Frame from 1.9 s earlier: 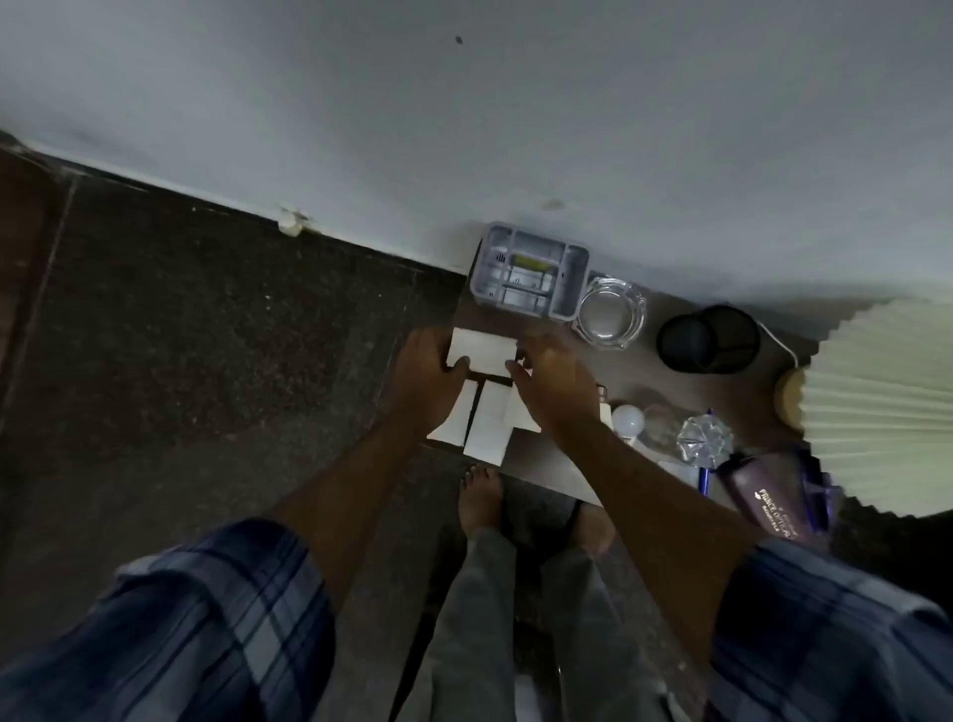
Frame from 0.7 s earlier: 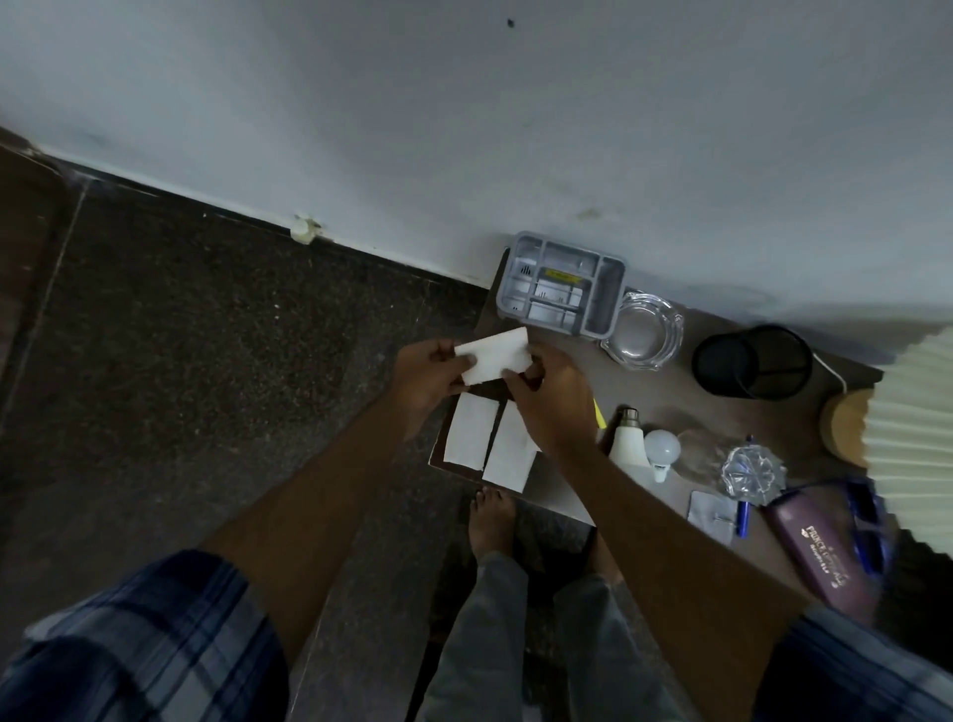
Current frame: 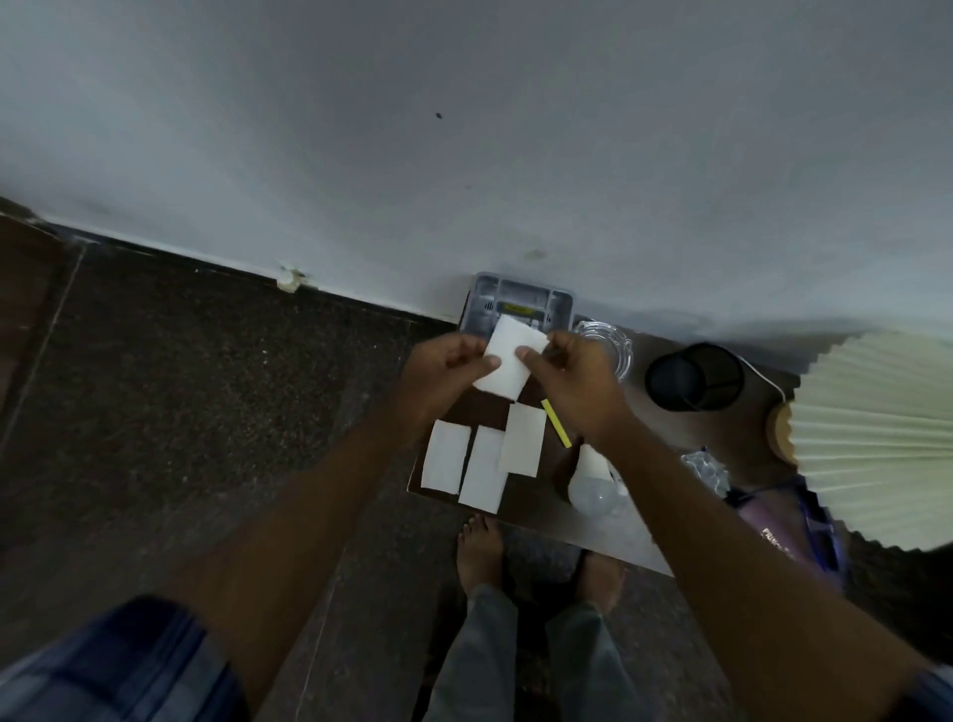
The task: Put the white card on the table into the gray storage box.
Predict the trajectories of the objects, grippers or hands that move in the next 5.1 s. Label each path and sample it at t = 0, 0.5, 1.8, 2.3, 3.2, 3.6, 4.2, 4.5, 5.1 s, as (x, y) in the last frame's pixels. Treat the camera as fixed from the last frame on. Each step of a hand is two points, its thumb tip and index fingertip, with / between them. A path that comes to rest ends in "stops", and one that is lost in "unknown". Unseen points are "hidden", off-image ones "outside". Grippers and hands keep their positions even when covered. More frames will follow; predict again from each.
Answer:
white card: (509, 357) (524, 276) (527, 290) stops
white card: (445, 457) (445, 457) (445, 457) (445, 457) (438, 440) (431, 437) (467, 410) (496, 369) (519, 296)
left hand: (493, 362)/(493, 352) (511, 263)/(508, 251) (468, 327)/(469, 320) (435, 433)/(432, 421) (430, 427)/(424, 425) (420, 428)/(419, 425) (452, 403)/(454, 398) (481, 367)/(483, 357) (505, 294)/(501, 282)
right hand: (524, 351)/(530, 357) (536, 267)/(541, 262) (534, 313)/(538, 298) (474, 426)/(477, 411) (445, 431)/(454, 406) (448, 426)/(461, 405) (481, 410)/(489, 411) (516, 372)/(538, 386) (537, 299)/(542, 296)

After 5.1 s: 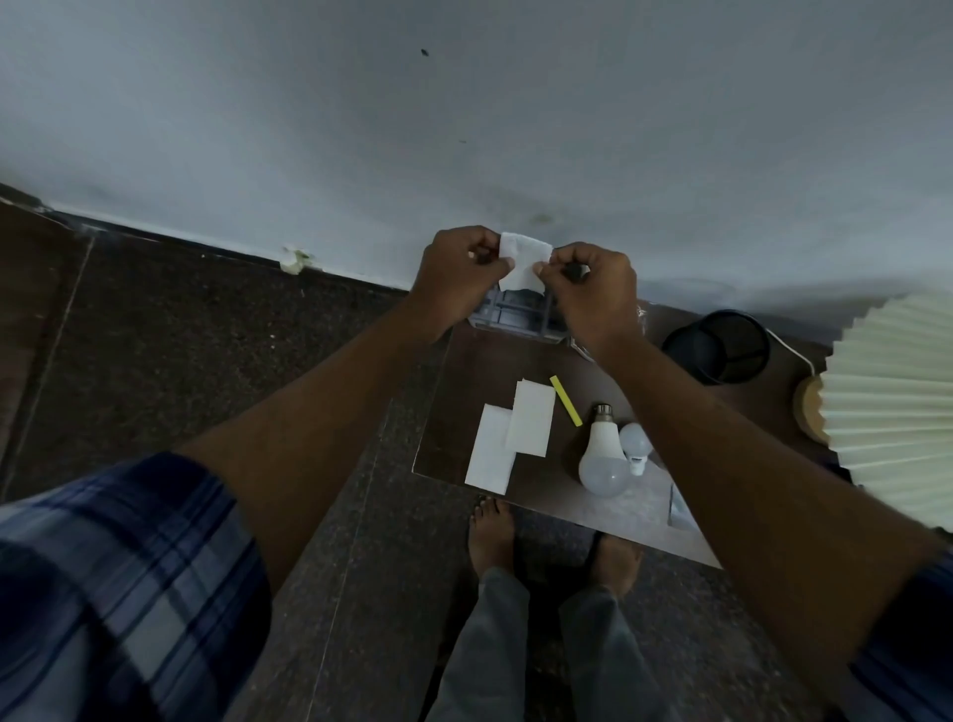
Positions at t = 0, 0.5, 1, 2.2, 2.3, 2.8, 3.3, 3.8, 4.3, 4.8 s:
white card: (523, 263) (526, 273) (525, 282) stops
white card: (530, 417) (530, 417) (530, 417) (530, 417) (530, 417) (530, 417) (529, 416) (525, 401) (489, 373) (447, 365)
white card: (493, 448) (493, 448) (493, 448) (493, 448) (493, 448) (493, 448) (495, 454) (493, 449) (466, 436) (466, 436)
left hand: (507, 261)/(503, 249) (509, 264)/(503, 260) (514, 273)/(508, 268) (479, 291)/(485, 282) (476, 306)/(480, 298) (481, 394)/(482, 389) (495, 409)/(497, 395) (490, 416)/(496, 402) (437, 378)/(439, 371) (436, 361)/(432, 364)
right hand: (542, 266)/(547, 262) (544, 280)/(548, 278) (542, 277)/(541, 266) (541, 280)/(549, 258) (543, 282)/(550, 261) (538, 357)/(541, 346) (538, 413)/(539, 395) (538, 405)/(529, 375) (507, 378)/(486, 349) (458, 366)/(439, 346)

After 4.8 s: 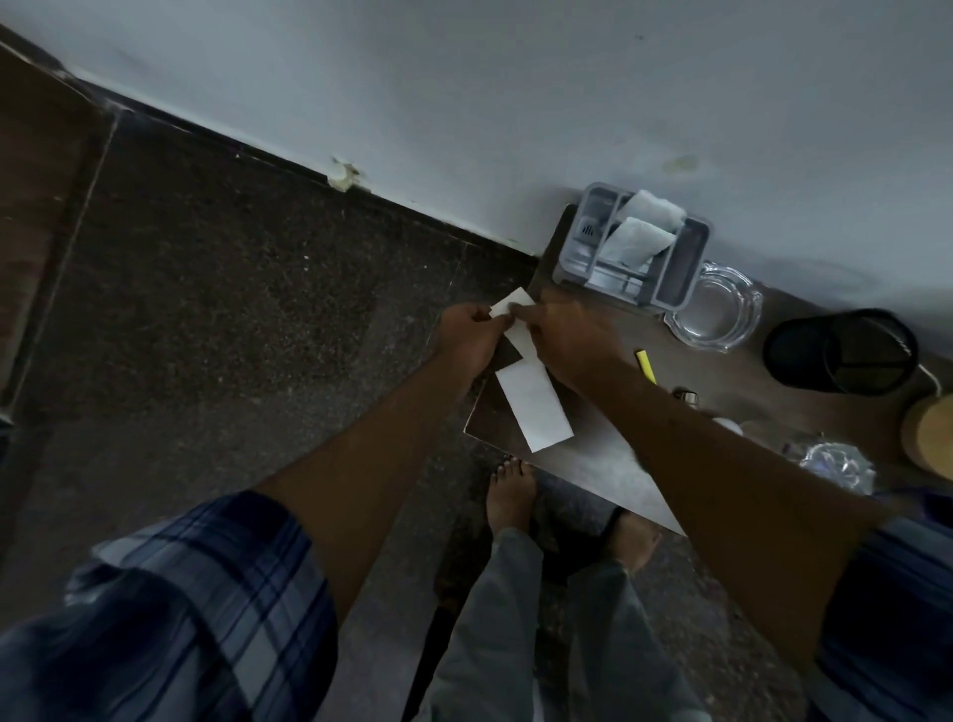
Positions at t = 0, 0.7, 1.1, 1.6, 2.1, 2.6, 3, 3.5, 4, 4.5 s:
white card: (520, 323) (544, 327) (595, 289) (624, 200) (609, 199) (594, 214) (583, 227) (603, 224) stops
left hand: (507, 316)/(500, 318) (529, 310)/(526, 300) (548, 266)/(552, 253) (595, 224)/(620, 191) (578, 221)/(610, 187) (559, 246)/(582, 217) (516, 275)/(529, 248) (513, 360)/(502, 349) (506, 377)/(492, 360) (497, 382)/(486, 372)
right hand: (532, 326)/(512, 299) (563, 316)/(568, 304) (603, 270)/(623, 293) (624, 235)/(641, 189) (618, 255)/(635, 191) (615, 265)/(609, 210) (587, 269)/(596, 223) (605, 312)/(613, 276) (545, 399)/(550, 369) (533, 395)/(530, 357)

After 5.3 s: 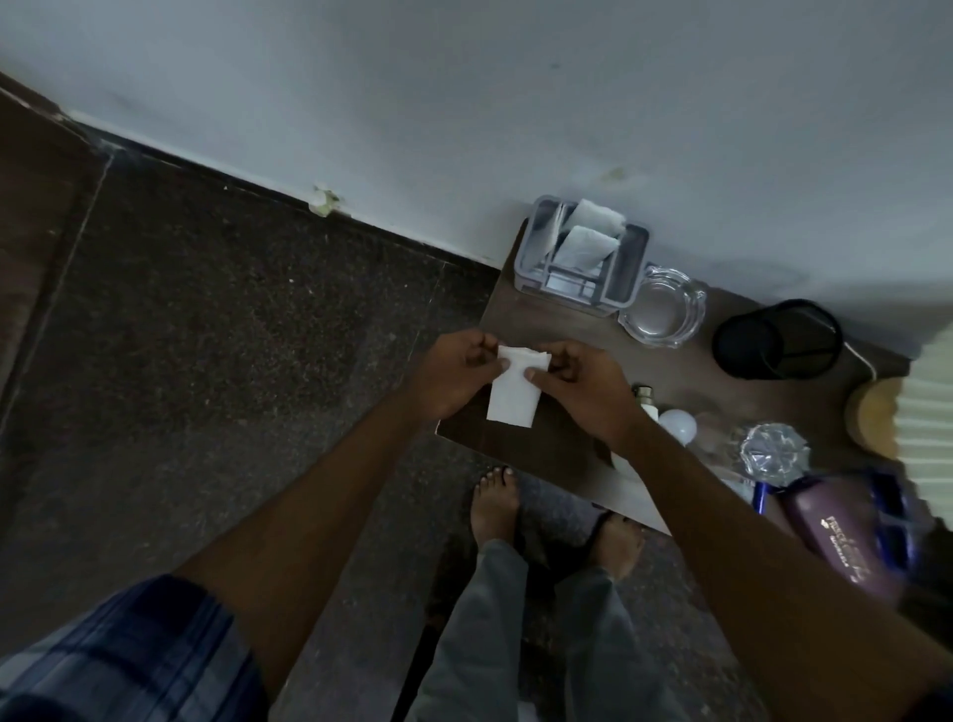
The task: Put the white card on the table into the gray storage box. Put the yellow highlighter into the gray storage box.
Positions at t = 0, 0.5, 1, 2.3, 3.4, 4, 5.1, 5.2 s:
white card: (517, 386) (618, 315) (689, 221) (650, 257) (645, 251) stops
yellow highlighter: (611, 379) (611, 379) (611, 379) (611, 379) (611, 379) (608, 371) (590, 288) (588, 278)
left hand: (501, 362)/(496, 357) (587, 289)/(597, 263) (626, 250)/(663, 210) (613, 272)/(645, 238) (585, 370)/(592, 339) (599, 378)/(600, 353) (564, 318)/(572, 302) (562, 310)/(564, 294)
right hand: (530, 374)/(535, 360) (641, 302)/(649, 332) (678, 244)/(688, 227) (647, 276)/(661, 246) (637, 361)/(641, 342) (617, 383)/(621, 378) (609, 276)/(616, 258) (608, 265)/(614, 249)

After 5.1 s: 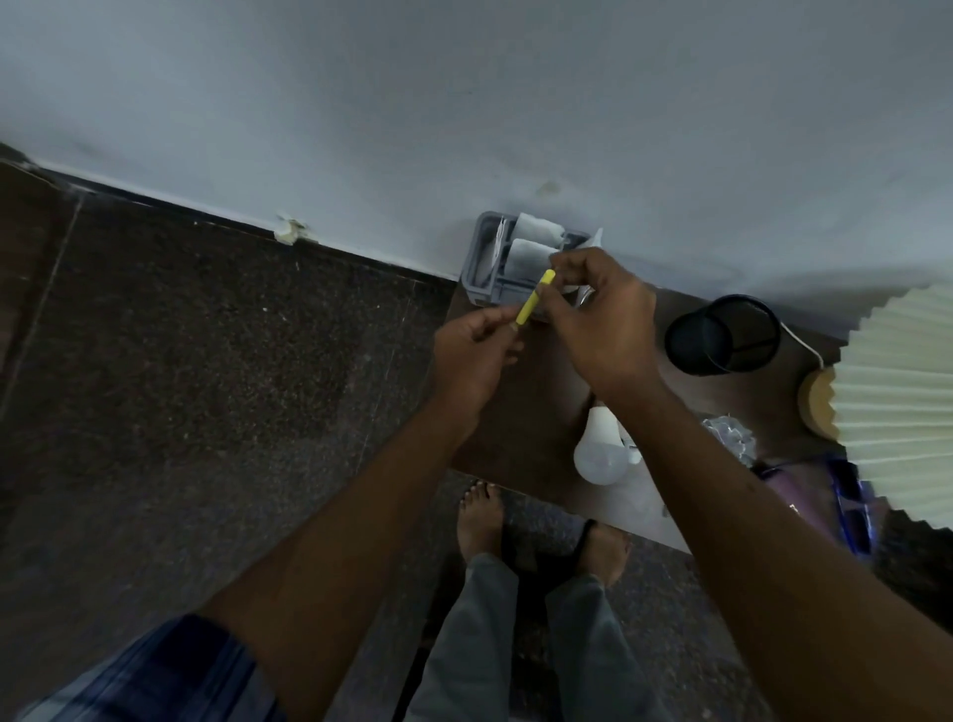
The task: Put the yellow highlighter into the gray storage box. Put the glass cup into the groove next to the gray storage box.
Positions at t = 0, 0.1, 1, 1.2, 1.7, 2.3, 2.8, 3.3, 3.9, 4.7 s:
clear glass cup: (727, 439) (727, 439) (727, 439) (727, 439) (727, 439) (727, 439) (725, 443) (723, 446) (715, 453) (696, 415)
left hand: (513, 328)/(520, 312) (510, 320)/(513, 305) (506, 347)/(513, 334) (507, 355)/(512, 343) (520, 365)/(524, 351) (583, 396)/(583, 379) (665, 429)/(680, 425) (719, 433)/(708, 411) (713, 428)/(722, 422) (700, 403)/(695, 384)
right hand: (547, 285)/(553, 267) (544, 275)/(550, 259) (527, 282)/(526, 277) (523, 283)/(523, 277) (556, 310)/(553, 304) (604, 384)/(609, 387) (742, 434)/(744, 424) (768, 438)/(768, 425) (754, 409)/(719, 425) (706, 441)/(741, 384)

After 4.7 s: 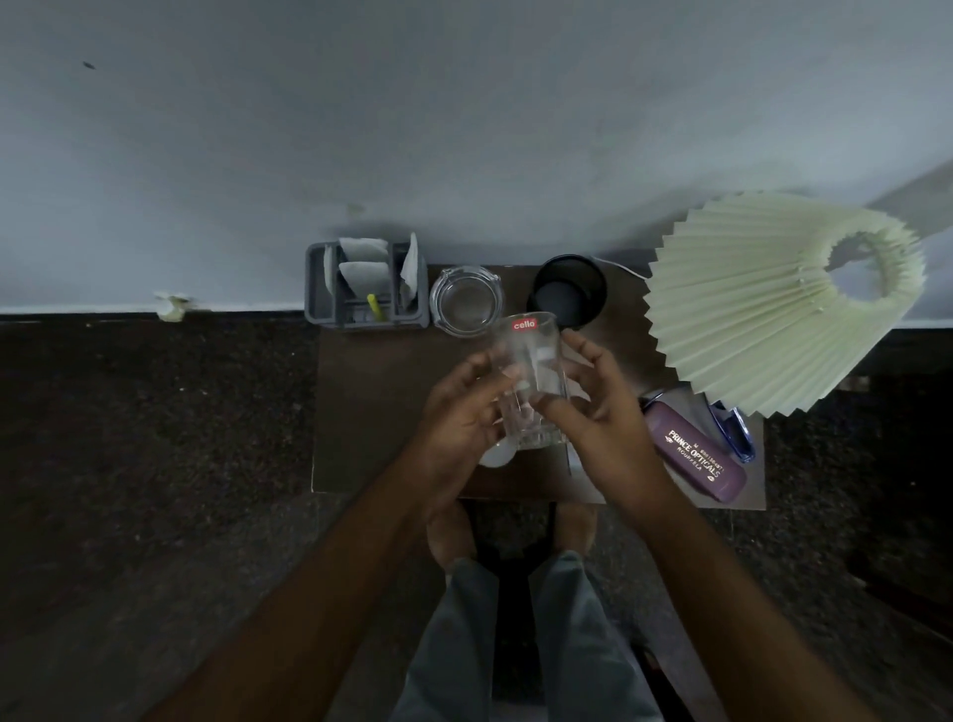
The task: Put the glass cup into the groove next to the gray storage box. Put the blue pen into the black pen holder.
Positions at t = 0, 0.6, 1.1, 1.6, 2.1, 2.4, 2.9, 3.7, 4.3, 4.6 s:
clear glass cup: (532, 381) (484, 313) (465, 289) stops
left hand: (517, 372)/(521, 353) (485, 357)/(463, 285) (461, 314)/(443, 262) (455, 314)/(437, 258) (453, 309)/(436, 255) (453, 315)/(433, 258) (472, 338)/(452, 295) (571, 412)/(576, 396) (599, 400)/(599, 399) (600, 402)/(596, 403)
right hand: (539, 403)/(559, 341) (472, 361)/(498, 289) (448, 316)/(468, 258) (451, 320)/(469, 259) (452, 324)/(478, 253) (452, 323)/(490, 250) (481, 336)/(512, 272) (625, 439)/(631, 422) (635, 445)/(626, 440) (633, 443)/(624, 437)

